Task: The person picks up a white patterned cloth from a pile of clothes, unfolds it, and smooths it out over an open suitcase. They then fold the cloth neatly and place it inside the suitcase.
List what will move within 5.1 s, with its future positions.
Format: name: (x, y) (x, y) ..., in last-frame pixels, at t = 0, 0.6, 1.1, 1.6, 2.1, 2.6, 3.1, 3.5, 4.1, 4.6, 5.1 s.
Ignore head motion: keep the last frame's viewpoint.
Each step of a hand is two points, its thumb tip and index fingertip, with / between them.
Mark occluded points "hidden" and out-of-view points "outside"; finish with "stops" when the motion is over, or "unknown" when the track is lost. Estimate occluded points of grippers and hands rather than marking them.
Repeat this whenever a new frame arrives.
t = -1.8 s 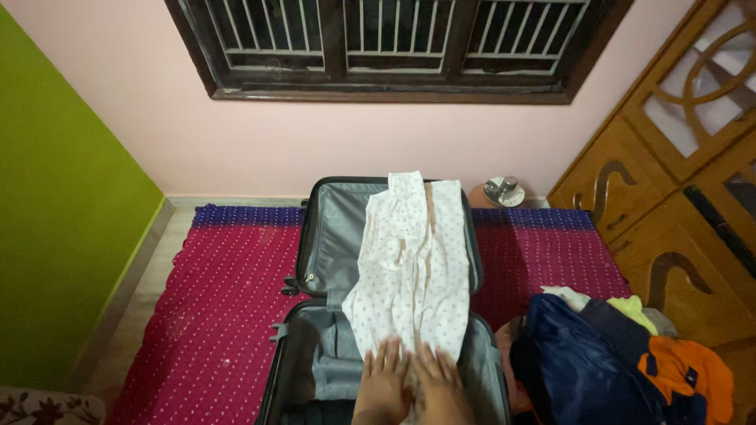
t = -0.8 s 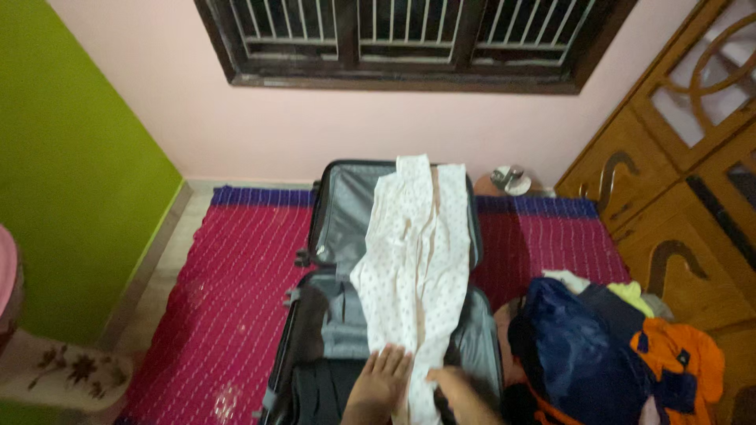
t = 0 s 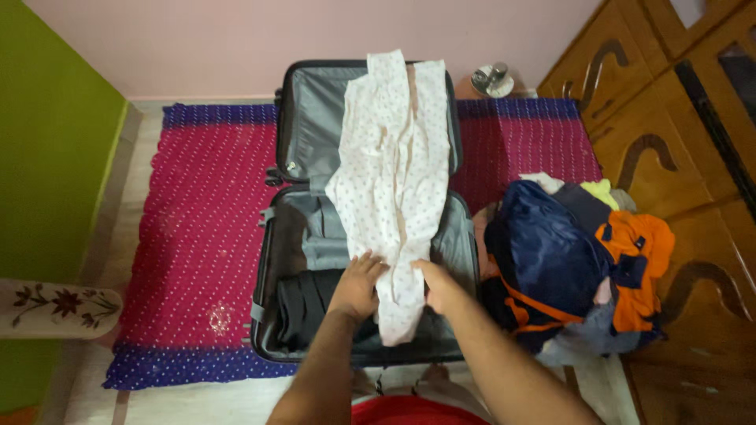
white patterned shirt: (395, 189) (393, 173) (392, 171) (392, 182) (393, 185) (393, 182) (394, 190) (396, 193) (395, 205) stops
left hand: (373, 290)/(387, 266) (379, 263)/(372, 253) (381, 264)/(375, 262) (380, 269)/(366, 264) (380, 269)/(369, 264) (360, 292)/(366, 246) (383, 294)/(395, 274) (387, 294)/(394, 278) (389, 273)/(381, 273) (384, 265)/(364, 256) (370, 281)/(380, 263)
right hand: (411, 263)/(404, 265) (430, 242)/(414, 242) (407, 254)/(412, 237) (409, 264)/(435, 253) (421, 303)/(400, 258) (418, 281)/(404, 266) (426, 284)/(419, 274) (428, 276)/(428, 264) (425, 263)/(437, 246) (424, 274)/(435, 259) (435, 288)/(435, 249)

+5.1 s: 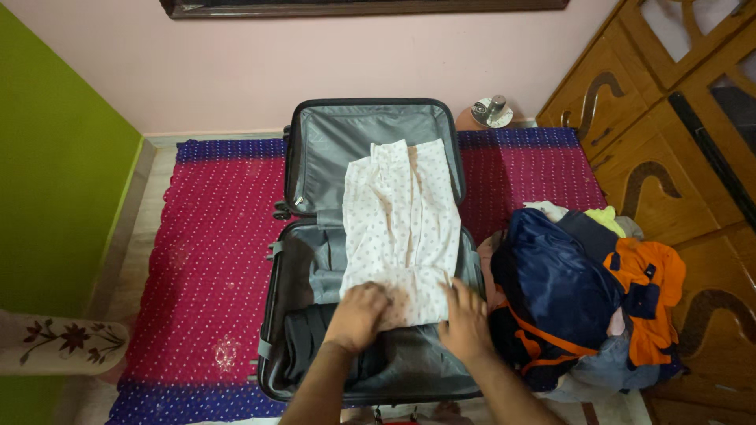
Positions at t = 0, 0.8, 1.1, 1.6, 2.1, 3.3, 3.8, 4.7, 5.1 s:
white patterned shirt: (402, 236) (402, 233) (399, 232) (404, 254) (405, 242) (407, 267) (410, 284) (402, 283) (406, 288)
left hand: (378, 314)/(388, 296) (377, 318)/(387, 298) (372, 313)/(379, 301) (371, 319)/(373, 319) (373, 294)/(360, 269) (367, 308)/(348, 301) (349, 331)/(355, 296) (352, 314)/(355, 301) (372, 312)/(356, 292)
right hand: (444, 321)/(443, 280) (437, 313)/(417, 284) (429, 315)/(413, 293) (433, 330)/(426, 326) (434, 282)/(429, 267) (431, 308)/(463, 289) (442, 304)/(444, 306) (439, 338)/(435, 312) (438, 319)/(447, 336)

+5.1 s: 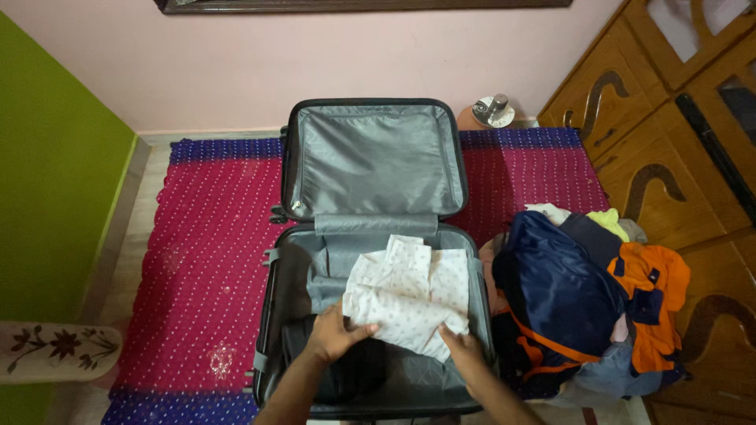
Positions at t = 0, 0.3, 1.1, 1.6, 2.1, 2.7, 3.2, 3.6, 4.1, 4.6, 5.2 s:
white patterned shirt: (408, 297) (407, 298) (400, 314) (403, 317) (402, 309) (404, 306) (384, 288) (358, 280) (346, 276) stops
left hand: (373, 324)/(357, 302) (374, 309)/(348, 316) (366, 353)/(365, 298) (367, 344)/(377, 301) (362, 306)/(348, 294) (363, 290)/(346, 294) (347, 279)/(330, 278) (333, 288)/(302, 255) (346, 310)/(334, 252) (347, 316)/(333, 259) (347, 316)/(333, 258)
right hand: (440, 329)/(449, 345) (435, 327)/(440, 324) (420, 357)/(437, 312) (440, 356)/(424, 319) (436, 314)/(441, 301) (432, 309)/(462, 299) (417, 280)/(427, 268) (396, 268)/(401, 260) (348, 295)/(361, 254) (343, 313)/(355, 260) (344, 312)/(357, 260)

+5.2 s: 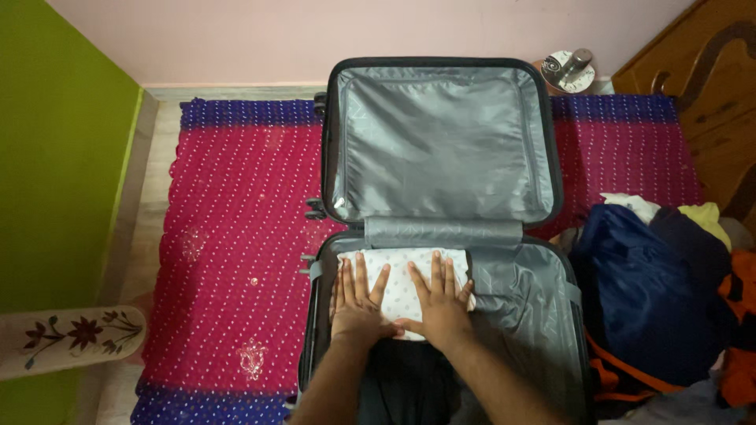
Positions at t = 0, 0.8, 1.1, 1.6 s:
left hand: (402, 333)/(384, 263) (406, 356)/(383, 315) outside/(393, 344) outside/(396, 343)
right hand: (397, 326)/(412, 265) (403, 383)/(411, 329) (415, 419)/(414, 349) (410, 413)/(414, 344)

